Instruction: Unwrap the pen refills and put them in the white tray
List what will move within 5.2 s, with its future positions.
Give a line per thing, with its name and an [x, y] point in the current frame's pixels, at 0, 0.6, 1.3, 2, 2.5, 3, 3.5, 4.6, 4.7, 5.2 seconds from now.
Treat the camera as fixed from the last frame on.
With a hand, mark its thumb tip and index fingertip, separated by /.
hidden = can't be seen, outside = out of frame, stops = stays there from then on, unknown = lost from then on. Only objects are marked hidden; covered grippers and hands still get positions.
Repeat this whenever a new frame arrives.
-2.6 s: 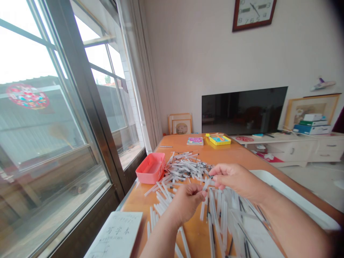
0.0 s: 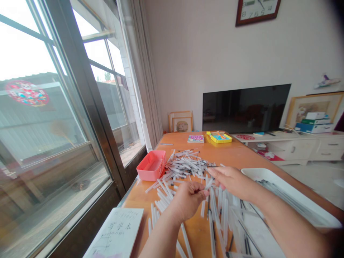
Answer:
short translucent plastic sleeve: [209, 184] [208, 183] [208, 183] [206, 181] [206, 181] [206, 183] [174, 169] [152, 167] [152, 167] [161, 169]
left hand: [211, 193]/[204, 202] [212, 193]/[203, 201] [211, 192]/[202, 199] [211, 189]/[203, 198] [209, 188]/[205, 196] [208, 190]/[203, 196] [182, 171]/[179, 175] [159, 168]/[159, 171] [159, 168]/[159, 171] [170, 167]/[168, 173]
right hand: [209, 172]/[216, 183] [210, 171]/[212, 180] [208, 173]/[216, 180] [208, 169]/[211, 178] [207, 169]/[212, 178] [204, 171]/[210, 181] [205, 175]/[207, 183] [179, 190]/[178, 190] [180, 191]/[179, 191] [199, 186]/[201, 185]

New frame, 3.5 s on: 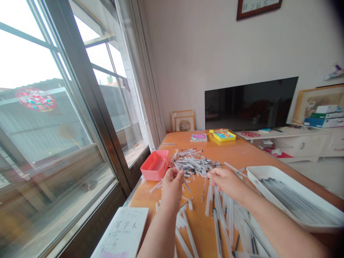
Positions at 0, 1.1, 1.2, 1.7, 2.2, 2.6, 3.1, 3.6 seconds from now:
short translucent plastic sleeve: [177, 168] [155, 166] [155, 166] [164, 168] [183, 173] [187, 173] [193, 175] [196, 177]
thin wrapped pen refill: hidden hidden hidden [201, 181] [202, 185] [204, 186] [209, 185] [211, 186]
left hand: [185, 170]/[182, 174] [162, 167]/[162, 170] [162, 167]/[162, 170] [173, 167]/[171, 172] [191, 171]/[188, 178] [193, 171]/[191, 177] [200, 174]/[197, 179] [202, 174]/[199, 180]
right hand: [209, 174]/[211, 182] [182, 189]/[182, 189] [184, 190]/[182, 190] [203, 185]/[205, 184] [214, 190]/[210, 193] [213, 190]/[209, 195] [216, 187]/[216, 195] [218, 187]/[217, 194]

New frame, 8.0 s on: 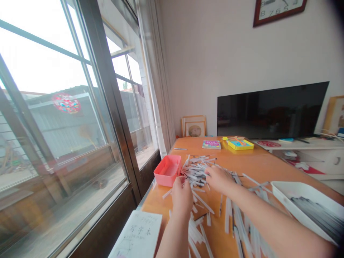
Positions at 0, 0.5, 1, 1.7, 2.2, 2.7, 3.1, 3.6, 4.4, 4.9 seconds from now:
short translucent plastic sleeve: hidden hidden hidden hidden hidden hidden [193, 186] [205, 182] [218, 185] [221, 183]
right hand: [209, 178]/[207, 178] [206, 178]/[202, 172] [224, 195]/[216, 189] [234, 196]/[234, 199] [230, 194]/[231, 196] [224, 200]/[227, 203] [228, 195]/[231, 197] [223, 185]/[217, 183] [232, 173]/[231, 176] [233, 172]/[231, 174]

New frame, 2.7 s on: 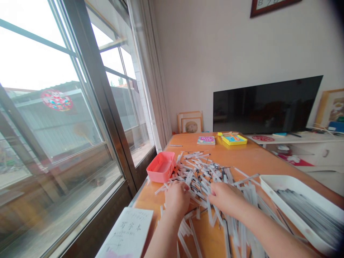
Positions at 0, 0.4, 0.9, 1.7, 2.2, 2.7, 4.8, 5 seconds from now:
short translucent plastic sleeve: hidden [184, 184] [194, 179] [206, 182] [208, 180] [205, 182] [182, 177] [187, 176]
left hand: [184, 194]/[188, 191] [182, 190]/[186, 184] [195, 181]/[192, 176] [199, 185]/[202, 183] [203, 187]/[203, 184] [206, 187]/[208, 190] [186, 180]/[187, 181] [191, 180]/[191, 183]
right hand: [213, 196]/[216, 199] [217, 191]/[220, 193] [212, 181]/[206, 180] [219, 170]/[219, 173] [220, 169]/[220, 171] [211, 176]/[209, 174] unknown

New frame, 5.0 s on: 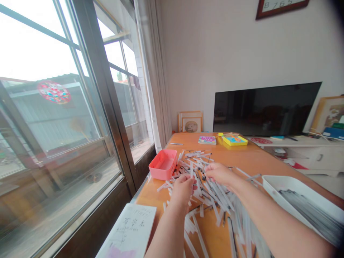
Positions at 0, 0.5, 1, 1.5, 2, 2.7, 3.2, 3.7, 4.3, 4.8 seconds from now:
short translucent plastic sleeve: [192, 173] [214, 178] [215, 178] [215, 179] [212, 177] [195, 173] [194, 174] [214, 179] [225, 185] [225, 185]
pen refill in clear wrapper: [205, 168] [234, 153] [234, 154] [225, 158] [219, 164] hidden hidden hidden hidden hidden
left hand: [197, 177]/[196, 180] [218, 186]/[216, 190] [218, 187]/[217, 190] [219, 188]/[218, 191] [215, 187]/[215, 190] [200, 182]/[198, 180] [198, 184]/[198, 181] [216, 191]/[214, 189] [225, 196]/[224, 197] [224, 196]/[223, 197]
right hand: [207, 175]/[205, 174] [230, 159]/[228, 158] [230, 158]/[228, 157] [222, 166]/[220, 165] [225, 161]/[219, 161] [213, 179]/[209, 179] [205, 180]/[204, 180] [231, 175]/[225, 173] [236, 179]/[234, 178] [234, 179]/[231, 178]

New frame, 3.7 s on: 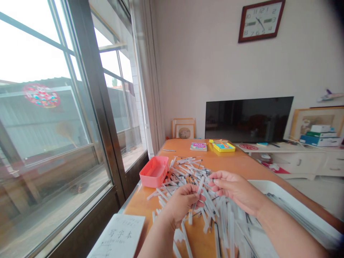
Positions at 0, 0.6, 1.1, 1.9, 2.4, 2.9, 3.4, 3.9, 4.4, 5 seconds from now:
short translucent plastic sleeve: [201, 186] [210, 191] [210, 191] [209, 193] [210, 193] [211, 197] [212, 197] [212, 196] [211, 195] [212, 193]
left hand: [202, 197]/[201, 195] [209, 202]/[209, 203] [209, 202]/[209, 203] [209, 202]/[208, 203] [208, 202]/[208, 204] [212, 206]/[209, 207] [213, 205]/[209, 207] [212, 205]/[209, 207] [212, 203]/[209, 206] [211, 200]/[212, 208]
right hand: [215, 181]/[211, 179] [219, 185]/[218, 184] [218, 185]/[216, 184] [217, 188]/[215, 188] [216, 188]/[214, 187] [213, 184]/[221, 195] [214, 184]/[224, 195] [213, 184]/[224, 194] [214, 183]/[223, 194] [214, 182]/[216, 192]

